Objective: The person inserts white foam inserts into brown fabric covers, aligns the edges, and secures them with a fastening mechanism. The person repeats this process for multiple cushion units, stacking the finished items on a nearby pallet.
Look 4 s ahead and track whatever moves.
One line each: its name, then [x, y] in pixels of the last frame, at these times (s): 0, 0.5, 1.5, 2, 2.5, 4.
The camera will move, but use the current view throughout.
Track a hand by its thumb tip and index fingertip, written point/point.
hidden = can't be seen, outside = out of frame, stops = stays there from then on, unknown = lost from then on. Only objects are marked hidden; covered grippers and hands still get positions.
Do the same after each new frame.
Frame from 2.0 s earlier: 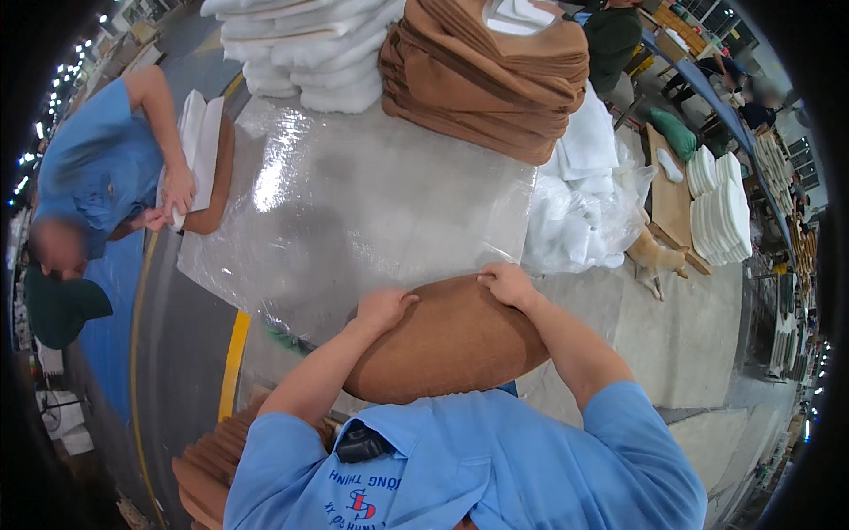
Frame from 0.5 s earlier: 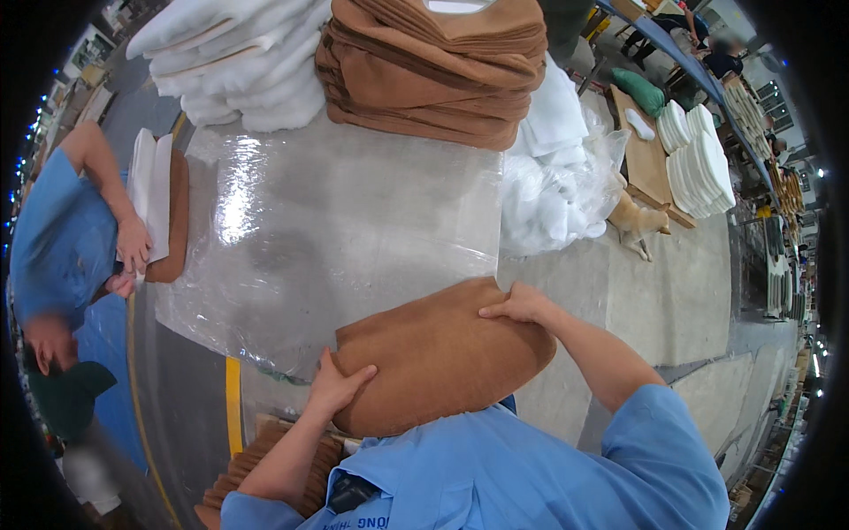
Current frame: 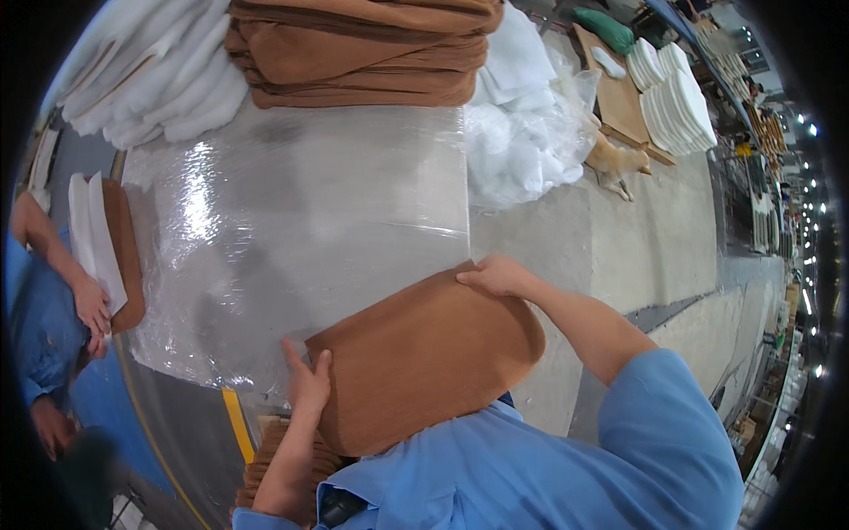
brown fabric-covered cushion: [422, 360] [416, 344] [387, 305] [378, 328] [383, 312] [344, 324]
left hand: [329, 356]/[285, 344] [268, 383]/[288, 361] [254, 333]/[262, 313] [243, 351]/[256, 336] [239, 368]/[260, 339] [186, 271]/[203, 247]
right hand: [458, 278]/[478, 284] [545, 250]/[493, 261] [543, 239]/[480, 226] [525, 251]/[476, 246] [516, 238]/[498, 231] [481, 372]/[472, 353]

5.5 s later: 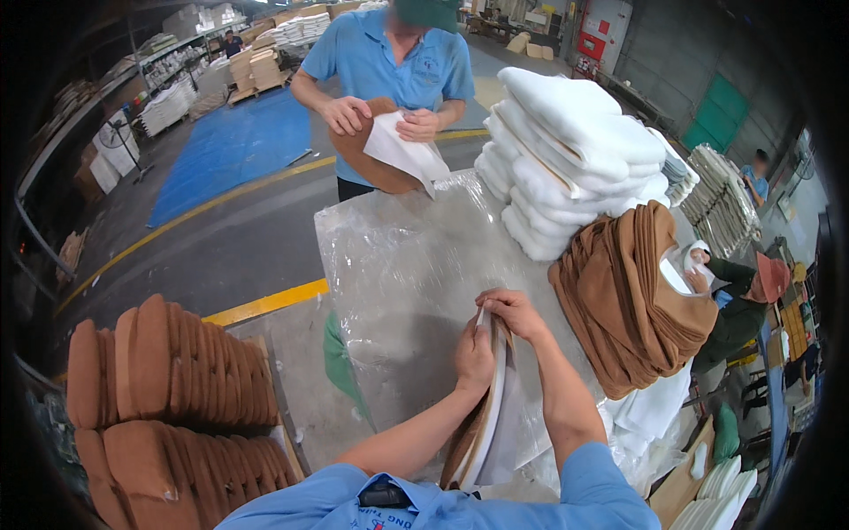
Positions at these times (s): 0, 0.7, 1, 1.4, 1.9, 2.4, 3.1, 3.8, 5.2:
brown fabric-covered cushion: [486, 408] [497, 384] [497, 383] [503, 391] [506, 384] [460, 397] [491, 431] [471, 454] [462, 464]
left hand: [482, 327]/[481, 310] [487, 239]/[508, 243] [547, 260]/[557, 290] [540, 273]/[557, 280] [494, 295]/[505, 301] [417, 303]/[421, 308] [341, 416]/[346, 425] [372, 432]/[374, 425] [412, 440]/[409, 426]
right hand: [483, 303]/[478, 303] [501, 309]/[492, 312] [503, 317]/[494, 321] [503, 329]/[496, 330] [542, 321]/[525, 319] [514, 429]/[500, 429] [585, 418]/[563, 400] [558, 443]/[558, 424] [465, 465]/[470, 443]

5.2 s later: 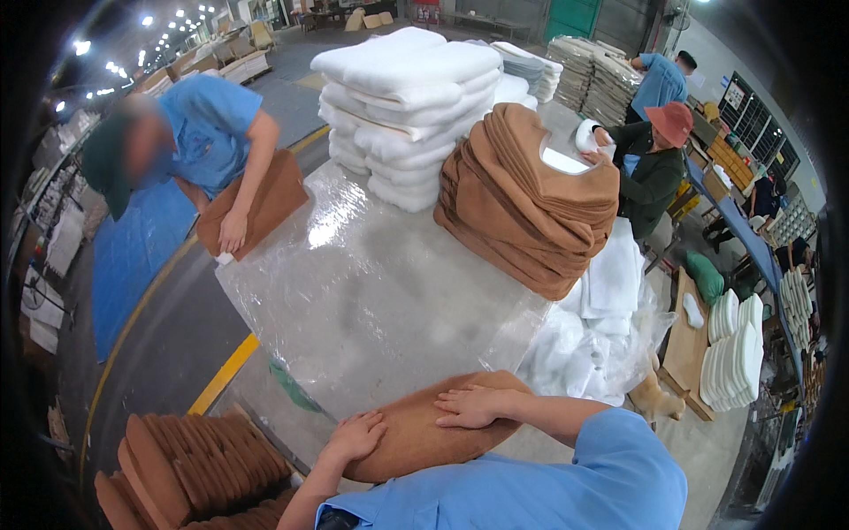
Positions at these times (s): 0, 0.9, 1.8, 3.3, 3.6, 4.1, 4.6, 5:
brown fabric-covered cushion: [435, 427] [417, 413] outside outside stops
left hand: [383, 426]/[379, 415] [369, 404]/[356, 413] outside unknown
right hand: [439, 426]/[438, 404] [444, 390]/[452, 386] outside/[324, 516] outside/[416, 521] [474, 506]/[474, 500] [541, 444]/[539, 442] [561, 352]/[557, 356] [590, 245]/[587, 247]

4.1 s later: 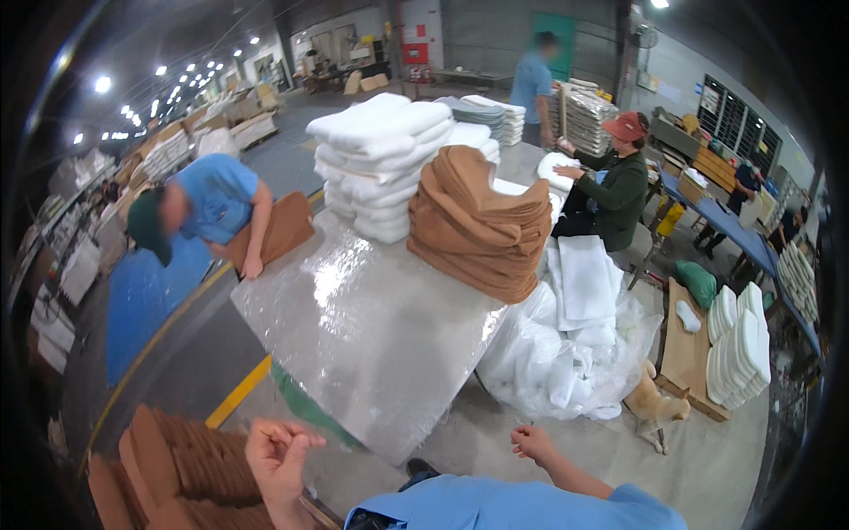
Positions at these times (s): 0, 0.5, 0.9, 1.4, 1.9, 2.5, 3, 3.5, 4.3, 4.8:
white foam insert: [511, 188] [511, 188] [511, 188] [514, 189] [525, 175] [543, 142] [389, 352] [384, 402] [382, 410] [375, 405]
left hand: [305, 436]/[286, 440] [322, 357]/[322, 350] [374, 313]/[371, 310] [383, 324]/[376, 323] [398, 310]/[391, 306] [386, 324]/[382, 318] [302, 385]/[310, 389] [325, 447]/[329, 449] [322, 435]/[329, 440] [320, 416]/[339, 419]
right hand: [510, 433]/[510, 434] [523, 349]/[521, 353] [549, 258]/[547, 261] [545, 209]/[548, 218] [551, 191]/[554, 191] [609, 177]/[607, 176] [485, 335]/[476, 326] [472, 380]/[472, 374] [463, 364]/[470, 348] [462, 366]/[468, 349]

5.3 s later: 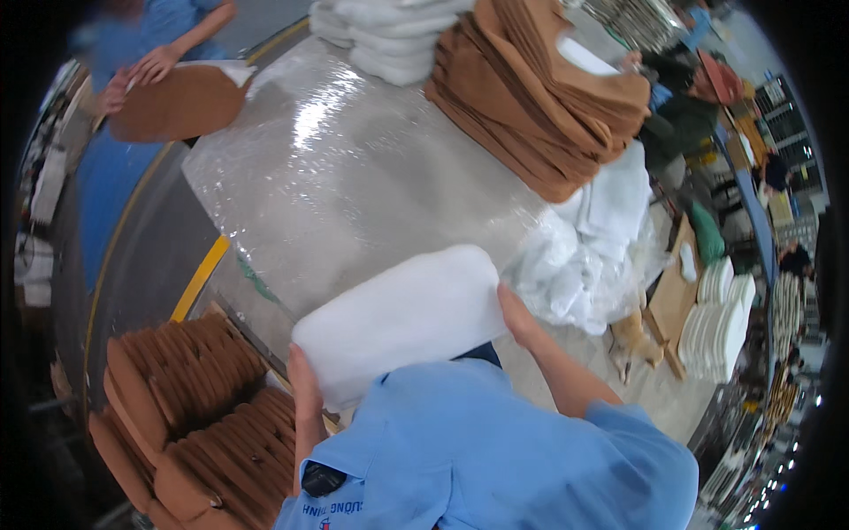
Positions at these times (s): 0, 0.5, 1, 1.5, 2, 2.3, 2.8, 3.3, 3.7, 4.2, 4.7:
white foam insert: [401, 322] [404, 323] [386, 312] [393, 322] [393, 338] [387, 341] [389, 343] [390, 342] [401, 340] [412, 336] [406, 345]
left hand: [289, 341]/[304, 338] [295, 370]/[317, 360] [261, 337]/[285, 330] [270, 321]/[272, 308] [390, 369]/[378, 335] [389, 365]/[378, 340] [388, 367]/[376, 331] [380, 358]/[363, 313] [390, 370]/[377, 323] [391, 376]/[380, 334] [390, 378]/[379, 337]
right hand: [503, 284]/[489, 287] [509, 285]/[482, 305] [495, 237]/[473, 251] [511, 267]/[487, 275] [430, 354]/[425, 319] [413, 337]/[406, 316] [404, 328]/[406, 319] [406, 294]/[405, 290] [444, 238]/[447, 245] [495, 265]/[503, 277] [429, 303]/[435, 303]

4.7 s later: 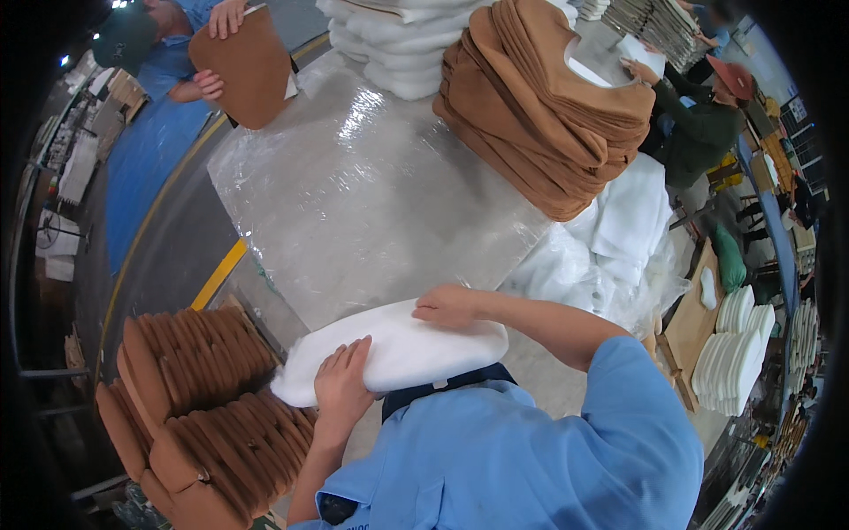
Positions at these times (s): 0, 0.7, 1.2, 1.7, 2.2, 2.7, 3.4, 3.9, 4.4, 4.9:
white foam insert: [394, 350] [382, 352] [352, 369] [363, 362] [366, 350] [368, 357] stops
left hand: [375, 379]/[366, 339] [389, 369]/[389, 336] [297, 393]/[279, 383] [327, 371]/[294, 363] [326, 377]/[307, 364] [324, 377]/[308, 359] [307, 367]/[306, 348] [308, 370]/[293, 351] [308, 370]/[293, 349] [273, 354]/[286, 344]
right hand: [421, 312]/[429, 312] [420, 295]/[432, 305] [301, 344]/[318, 350] [291, 368]/[314, 366] [314, 352]/[336, 349] [318, 343]/[313, 343] [307, 346]/[322, 344] [313, 343]/[326, 338] [326, 333]/[330, 331] [322, 327]/[336, 326]

